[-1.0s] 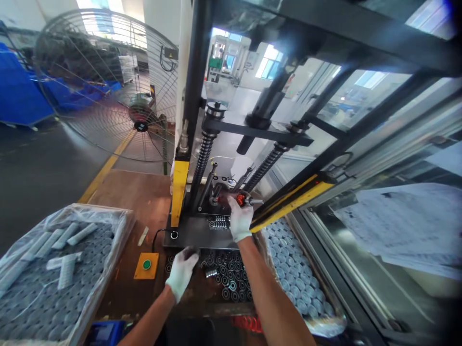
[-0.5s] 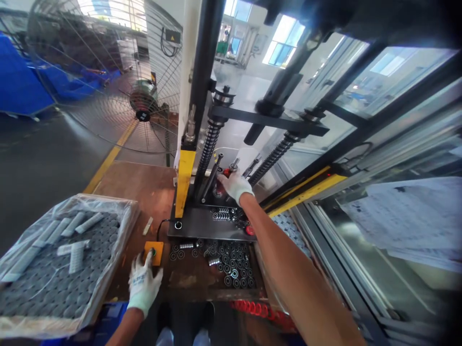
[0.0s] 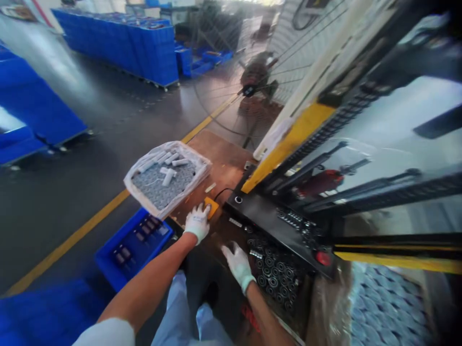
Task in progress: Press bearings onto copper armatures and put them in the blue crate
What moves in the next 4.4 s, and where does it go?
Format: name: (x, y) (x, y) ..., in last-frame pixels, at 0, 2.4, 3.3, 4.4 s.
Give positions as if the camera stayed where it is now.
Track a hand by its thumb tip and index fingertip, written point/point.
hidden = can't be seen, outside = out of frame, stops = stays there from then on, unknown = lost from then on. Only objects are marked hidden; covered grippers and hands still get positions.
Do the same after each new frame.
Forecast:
copper armature: hidden (275, 288) (236, 244) hidden
left hand: (207, 224)/(210, 207) (235, 247)/(230, 231) (228, 245)/(229, 238) unknown
right hand: (225, 246)/(227, 244) (280, 284)/(282, 280) (232, 239)/(242, 231) (288, 258)/(279, 256)

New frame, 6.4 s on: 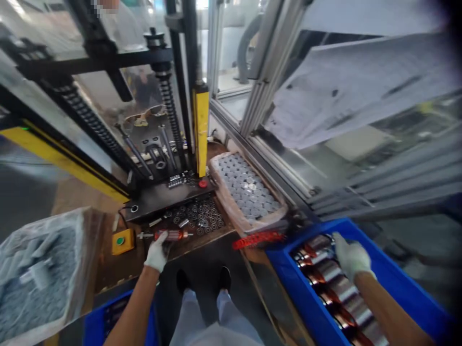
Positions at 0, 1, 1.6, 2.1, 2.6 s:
copper armature: (169, 235) (192, 219) (180, 191) (168, 161) (157, 149)
steel ball bearing: hidden (200, 217) (195, 187) (190, 153) (169, 133)
right hand: (330, 228)/(328, 237) (182, 217)/(187, 212) unknown

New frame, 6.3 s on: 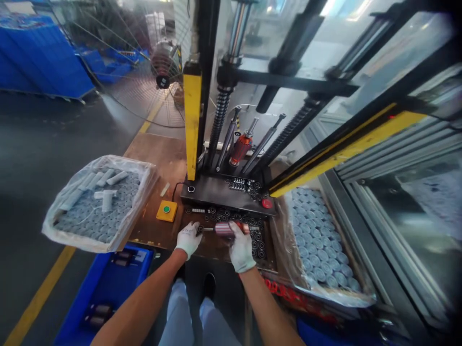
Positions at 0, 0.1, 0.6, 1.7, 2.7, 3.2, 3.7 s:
copper armature: (241, 149) (241, 149) (241, 149) (241, 149) outside outside outside
copper armature: (228, 230) (222, 225) (200, 229) (215, 236) hidden hidden (211, 233)
left hand: (200, 234)/(199, 223) (200, 233)/(200, 225) (199, 232)/(200, 228) (214, 228)/(213, 228) unknown
right hand: (232, 223)/(235, 224) (222, 216)/(226, 218) (192, 226)/(196, 217) (253, 181)/(249, 179) unknown

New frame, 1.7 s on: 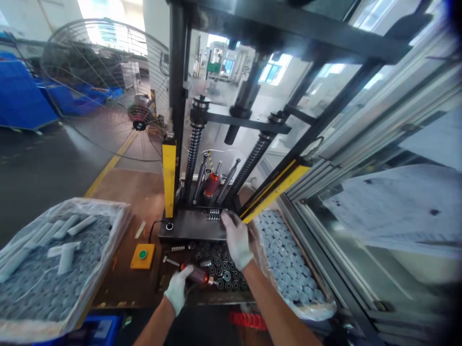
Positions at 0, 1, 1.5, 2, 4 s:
copper armature: (212, 185) outside outside outside hidden
copper armature: (196, 275) hidden hidden (191, 272) (235, 230)
right hand: (223, 215)/(220, 212) outside outside unknown

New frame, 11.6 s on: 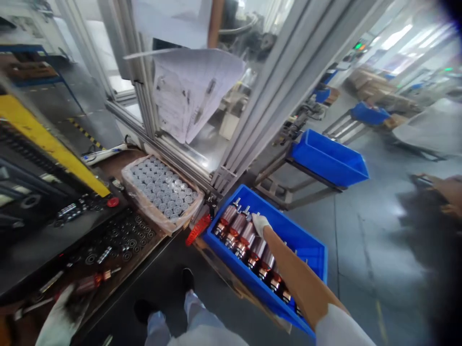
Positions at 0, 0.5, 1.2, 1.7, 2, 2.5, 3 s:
copper armature: (247, 236) (214, 246) hidden hidden hidden hidden hidden
copper armature: (66, 285) (36, 288) (84, 259) (91, 254) (72, 239) (5, 184) outside
steel ball bearing: hidden (0, 299) (94, 254) (101, 248) (98, 213) (42, 164) outside
right hand: (257, 211)/(260, 210) (147, 239)/(152, 228) (70, 269)/(75, 255) (80, 265)/(82, 252) (63, 239)/(71, 230) outside/(20, 168) outside/(5, 161)

